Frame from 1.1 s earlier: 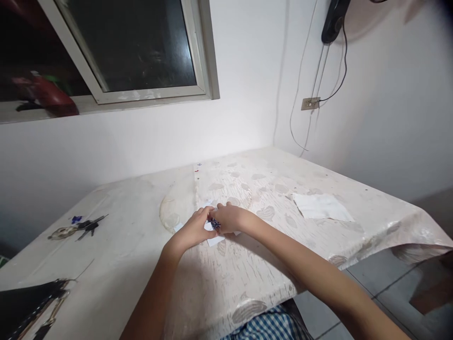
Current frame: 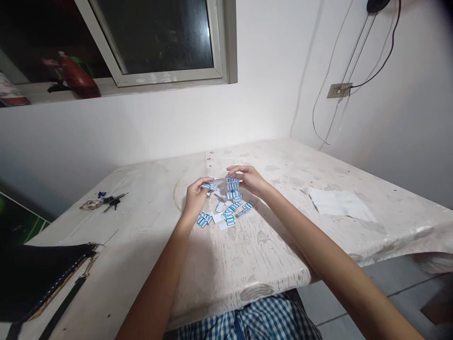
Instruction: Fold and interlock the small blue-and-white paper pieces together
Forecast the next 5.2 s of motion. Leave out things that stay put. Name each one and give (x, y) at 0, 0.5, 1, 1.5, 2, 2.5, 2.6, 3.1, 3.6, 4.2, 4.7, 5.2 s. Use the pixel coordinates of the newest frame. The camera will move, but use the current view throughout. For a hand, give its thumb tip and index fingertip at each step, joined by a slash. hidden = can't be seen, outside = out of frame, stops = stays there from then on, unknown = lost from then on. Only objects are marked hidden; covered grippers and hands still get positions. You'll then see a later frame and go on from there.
pile of small blue-and-white paper pieces: (226, 202) (223, 210) (222, 212) (226, 213) (225, 209) (223, 215) (223, 214) (223, 216) (224, 209) (222, 213) stops
left hand: (211, 186)/(214, 180) (205, 182)/(200, 166) (220, 226)/(221, 195) (221, 213)/(223, 186) (210, 188)/(207, 167) (223, 232)/(225, 200) (224, 225)/(226, 198) (222, 216)/(227, 192) (210, 191)/(205, 178) (210, 195)/(215, 192) (197, 195)/(202, 194) (192, 195)/(195, 194)
right hand: (233, 178)/(230, 175) (234, 170)/(229, 160) (229, 230)/(217, 200) (230, 204)/(222, 202) (231, 168)/(222, 171) (232, 231)/(219, 202) (230, 224)/(219, 204) (227, 213)/(218, 208) (232, 195)/(221, 181) (231, 194)/(230, 189) (232, 197)/(231, 195) (231, 196)/(229, 195)

